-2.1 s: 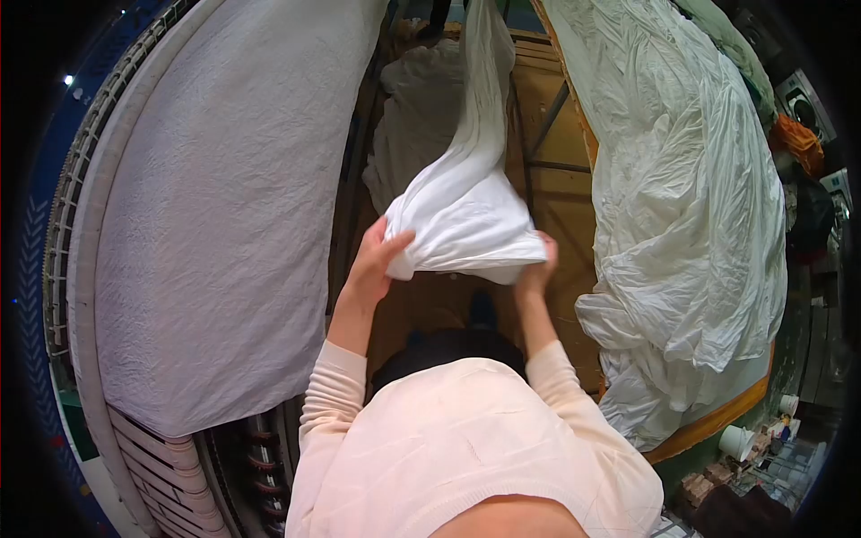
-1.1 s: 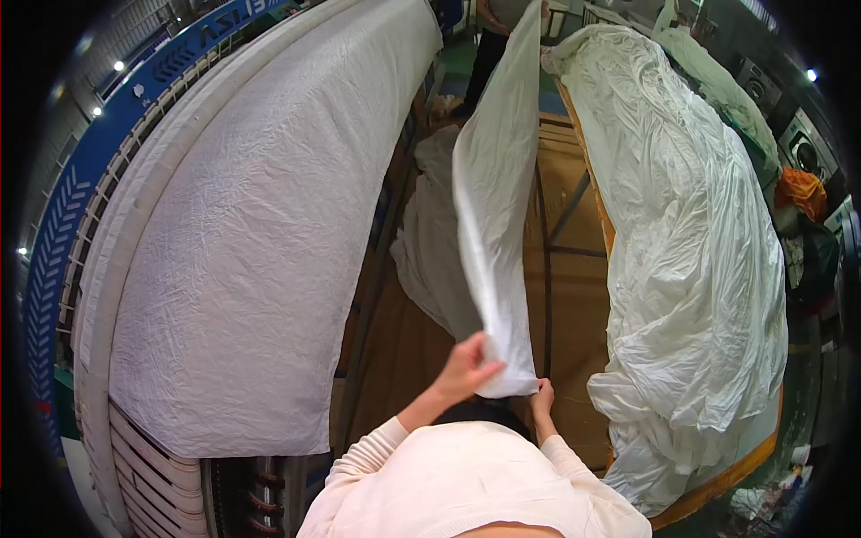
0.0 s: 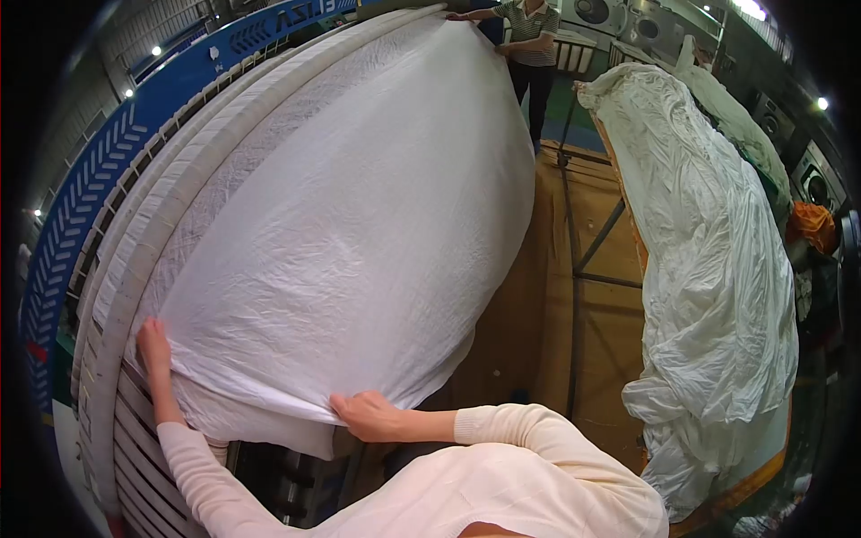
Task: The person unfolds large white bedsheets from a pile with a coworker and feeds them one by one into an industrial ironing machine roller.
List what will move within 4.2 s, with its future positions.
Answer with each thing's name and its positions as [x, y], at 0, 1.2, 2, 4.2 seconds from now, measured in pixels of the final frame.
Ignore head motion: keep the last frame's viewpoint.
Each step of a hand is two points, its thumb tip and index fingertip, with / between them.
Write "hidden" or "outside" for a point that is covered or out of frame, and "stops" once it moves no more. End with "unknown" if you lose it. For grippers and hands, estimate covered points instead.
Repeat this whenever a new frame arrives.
white bedsheet: [370, 235] [328, 288] [334, 273] [645, 234]
left hand: [151, 316]/[150, 323] [179, 339]/[159, 321] [360, 366]/[357, 356] unknown
right hand: [353, 419]/[345, 408] [364, 390]/[357, 381] [472, 398]/[471, 394] unknown

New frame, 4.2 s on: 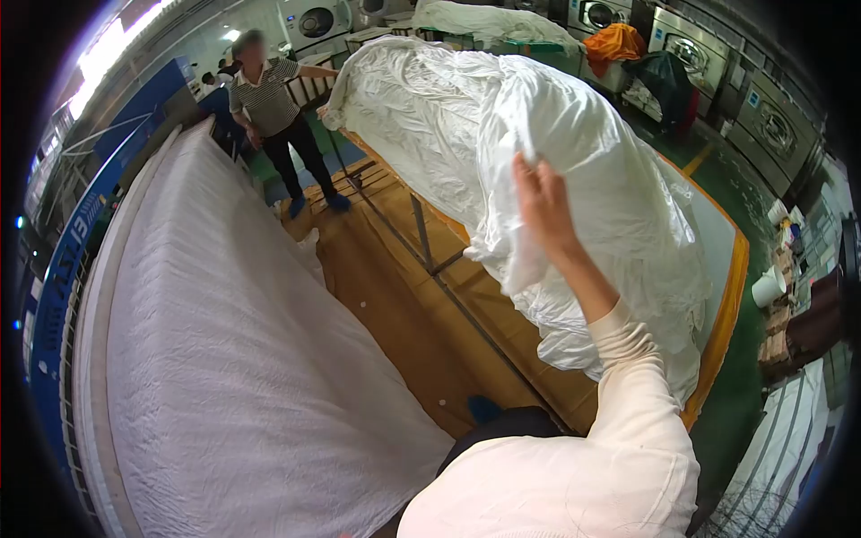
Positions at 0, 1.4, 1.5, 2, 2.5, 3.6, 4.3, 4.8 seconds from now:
white bedsheet: hidden [534, 66] [532, 86] [505, 110] [486, 143] [432, 281] [374, 342] [369, 339]

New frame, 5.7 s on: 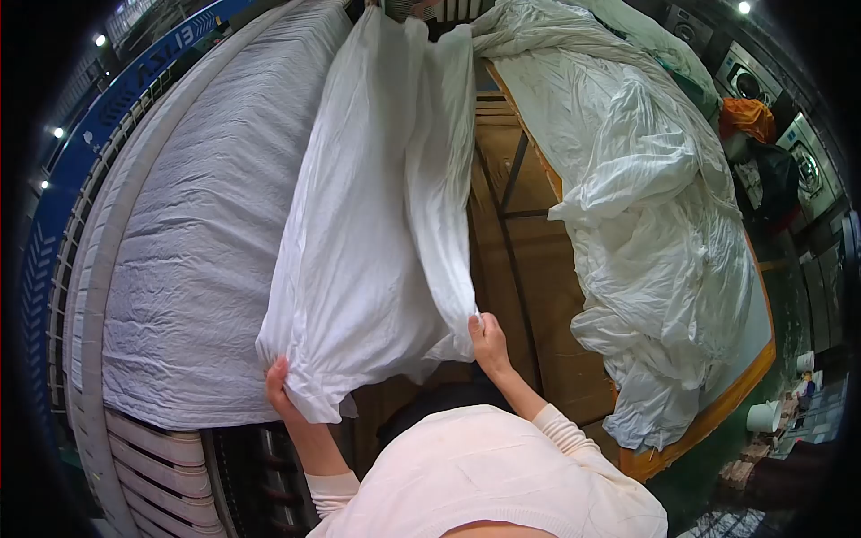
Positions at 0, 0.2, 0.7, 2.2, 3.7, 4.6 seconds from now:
white bedsheet: [377, 222] [362, 239] [387, 241] [457, 254] [264, 273] [270, 326]
left hand: [274, 360]/[294, 336] [263, 341]/[286, 315] [348, 298]/[368, 275] [370, 365]/[377, 368] [132, 392]/[132, 401] [126, 393]/[117, 390]
right hand: [470, 321]/[478, 324] [461, 373]/[472, 372] [400, 341]/[408, 307] [542, 330]/[539, 312] [322, 432]/[315, 420] [461, 374]/[467, 374]

